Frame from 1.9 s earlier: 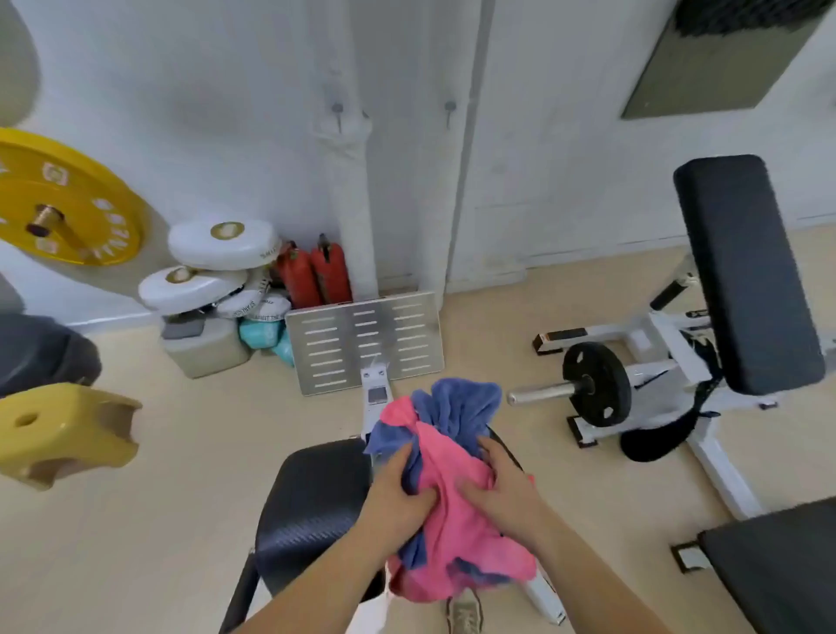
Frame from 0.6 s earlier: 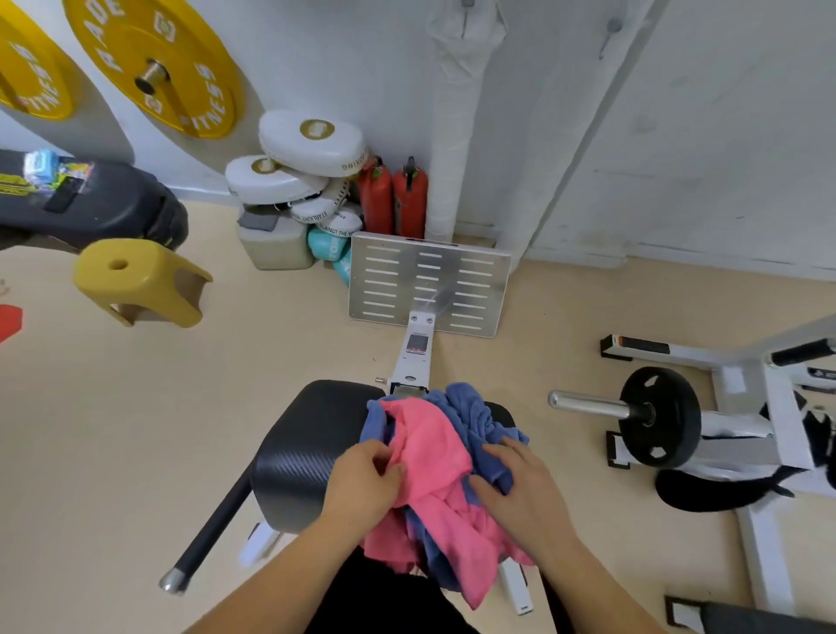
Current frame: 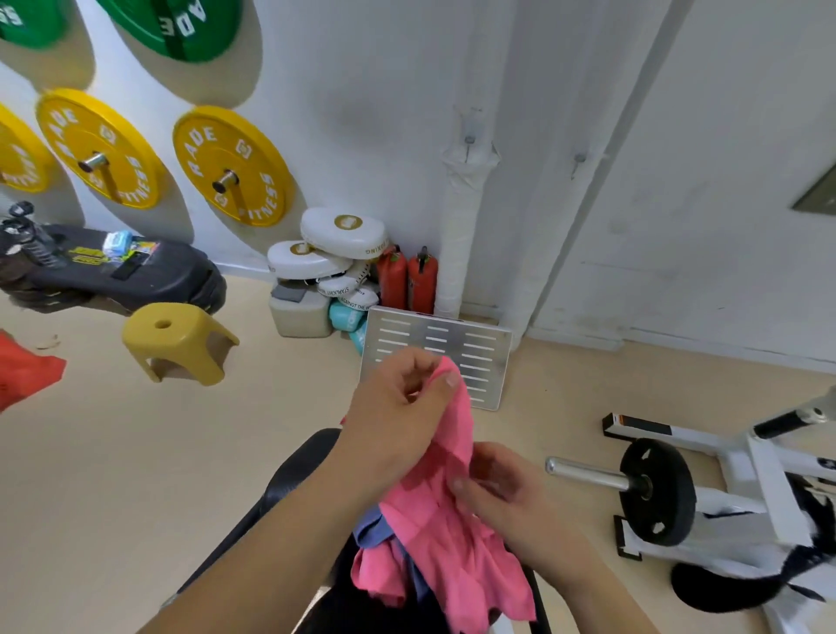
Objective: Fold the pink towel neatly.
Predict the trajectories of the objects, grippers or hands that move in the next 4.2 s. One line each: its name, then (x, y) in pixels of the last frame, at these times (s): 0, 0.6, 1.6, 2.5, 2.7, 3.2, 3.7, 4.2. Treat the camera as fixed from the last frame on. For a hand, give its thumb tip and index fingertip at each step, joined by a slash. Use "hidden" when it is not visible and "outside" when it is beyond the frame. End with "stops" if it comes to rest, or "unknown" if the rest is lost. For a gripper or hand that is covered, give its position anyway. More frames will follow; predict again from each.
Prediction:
pink towel: (441, 503) (467, 523) outside outside outside outside outside outside
left hand: (447, 372)/(453, 371) (385, 411)/(392, 407) outside outside outside (150, 623)/outside outside outside
right hand: (458, 486)/(451, 461) (483, 426)/(479, 432) outside outside outside outside outside outside

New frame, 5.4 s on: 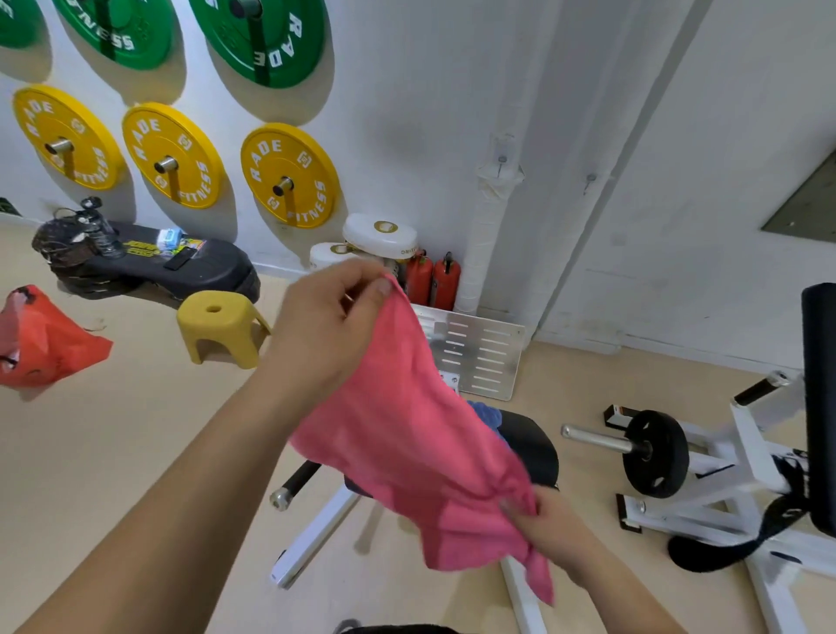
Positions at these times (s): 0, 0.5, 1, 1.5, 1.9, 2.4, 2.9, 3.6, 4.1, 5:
pink towel: (415, 438) (494, 485) (469, 490) (429, 506) (458, 485) (479, 484) (467, 498) (475, 505) (571, 472) (699, 555)
left hand: (379, 283)/(396, 281) (489, 440)/(494, 439) (460, 419)/(471, 433) (430, 409)/(442, 420) (472, 399)/(485, 399) (477, 408)/(498, 405) (487, 417)/(505, 403) (492, 427)/(503, 397) (506, 455)/(507, 464) (650, 563)/(631, 578)
right hand: (491, 503)/(502, 520) (503, 435)/(515, 391) (522, 499)/(485, 435) (484, 448)/(490, 457) (479, 426)/(478, 411) (498, 416)/(503, 420) (495, 420)/(512, 435) (502, 433)/(494, 424) (634, 416)/(628, 419) (726, 482)/(720, 482)

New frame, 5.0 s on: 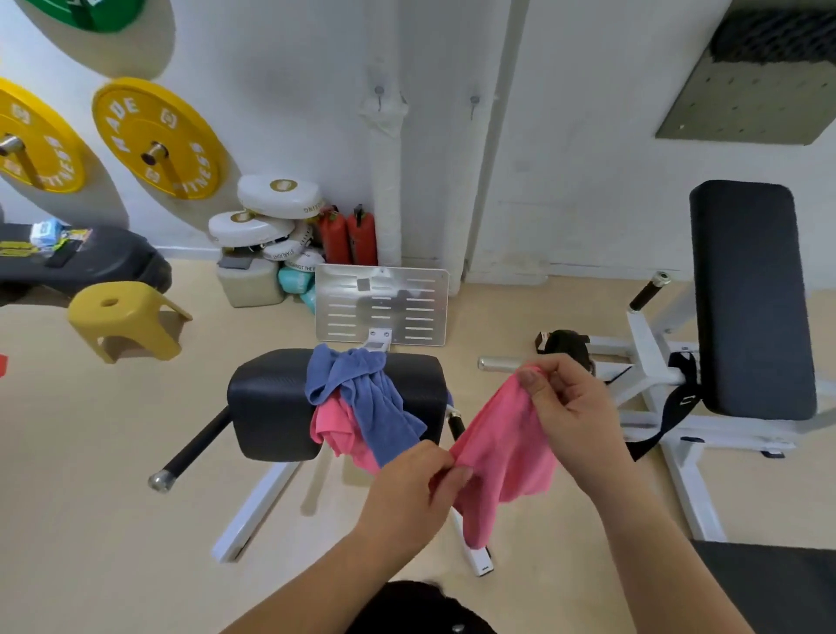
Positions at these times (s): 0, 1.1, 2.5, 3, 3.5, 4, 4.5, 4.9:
pink towel: (503, 451) (486, 343) (474, 351) (436, 351) (392, 370) (253, 310) (211, 269) (277, 267)
left hand: (465, 467)/(450, 485) (418, 405)/(404, 424) (361, 309)/(345, 278) (360, 330)/(347, 337) (380, 322)/(396, 308) (264, 272)/(280, 254) (219, 299)/(227, 283) (197, 276)/(206, 284)
right hand: (526, 376)/(519, 377) (549, 242)/(537, 253) (607, 264)/(601, 273) (525, 290)/(519, 297) (397, 324)/(384, 323) (282, 269)/(248, 250) (214, 171)/(219, 191) (354, 185)/(360, 213)

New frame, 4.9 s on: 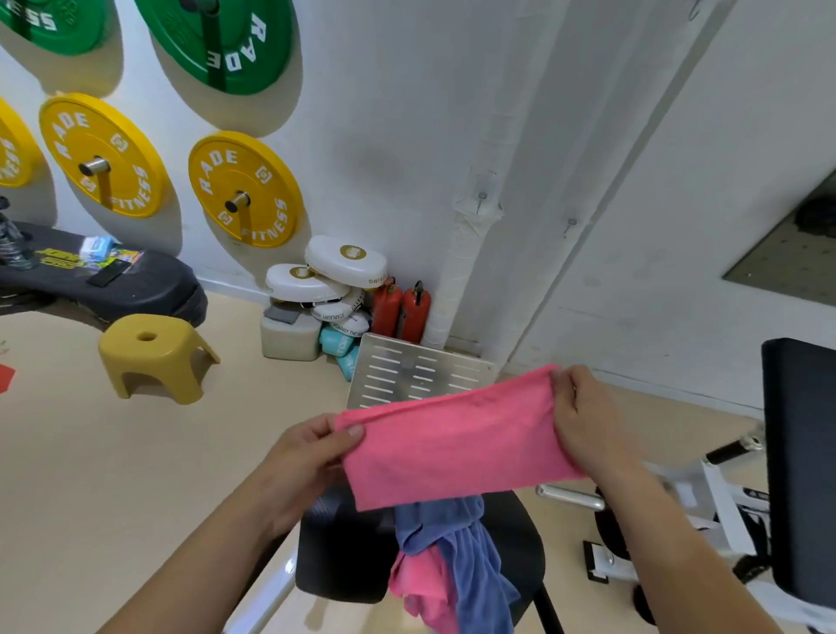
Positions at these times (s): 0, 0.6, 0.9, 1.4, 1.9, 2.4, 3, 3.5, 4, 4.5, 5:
pink towel: (457, 442) (439, 501) (429, 518) (392, 479) (371, 494) (370, 496) (352, 509) (345, 515) (368, 465) (355, 495) (348, 508)
left hand: (366, 436)/(367, 440) (398, 431)/(400, 458) (438, 458)/(453, 485) (402, 492)/(423, 490) (350, 479)/(342, 496) (351, 486)/(354, 467) (334, 501)/(333, 489) (317, 497)/(312, 506) (348, 465)/(346, 480) (339, 520)/(349, 487) (458, 521)/(461, 509)
right hand: (558, 367)/(552, 393) (477, 444)/(476, 456) (448, 462)/(441, 469) (404, 468)/(398, 483) (403, 443)/(392, 452) (372, 486)/(383, 476) (357, 469)/(378, 472) (375, 471)/(379, 455) (383, 450)/(381, 444) (357, 531)/(351, 523) (489, 522)/(481, 526)

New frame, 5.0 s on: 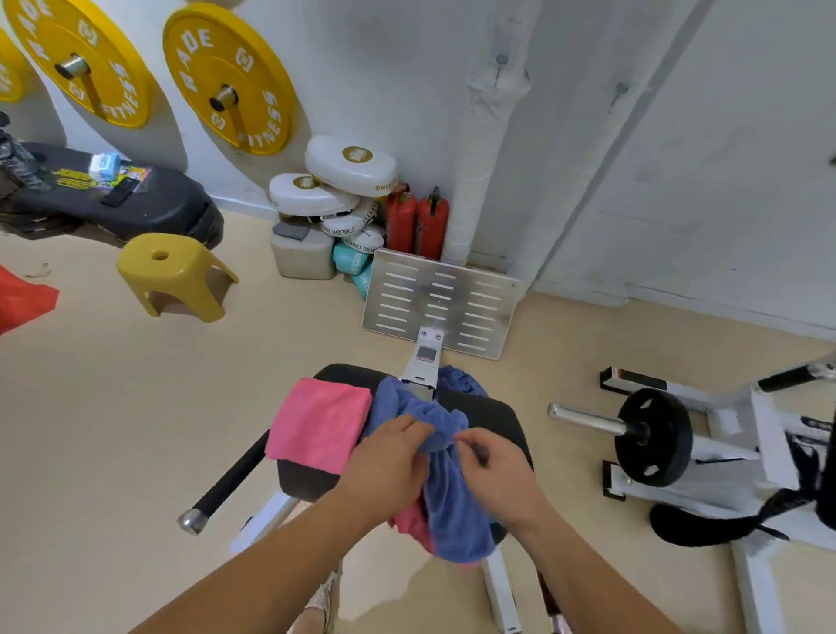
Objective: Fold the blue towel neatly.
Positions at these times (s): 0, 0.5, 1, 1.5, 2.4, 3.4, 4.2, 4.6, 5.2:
blue towel: (461, 383) (461, 383) (461, 383) (461, 383) (464, 369) (744, 269) outside outside outside
left hand: (424, 446)/(431, 433) (566, 440)/(564, 437) (510, 363)/(510, 363) (480, 351)/(478, 352) (478, 377)/(476, 371) (731, 312)/(719, 309) outside outside outside
right hand: (458, 449)/(449, 452) (612, 438)/(609, 445) (545, 371)/(540, 372) (512, 363)/(507, 360) (478, 377)/(482, 382) (819, 186)/(829, 170) outside (816, 415)/(787, 407) (682, 550)/(665, 537)

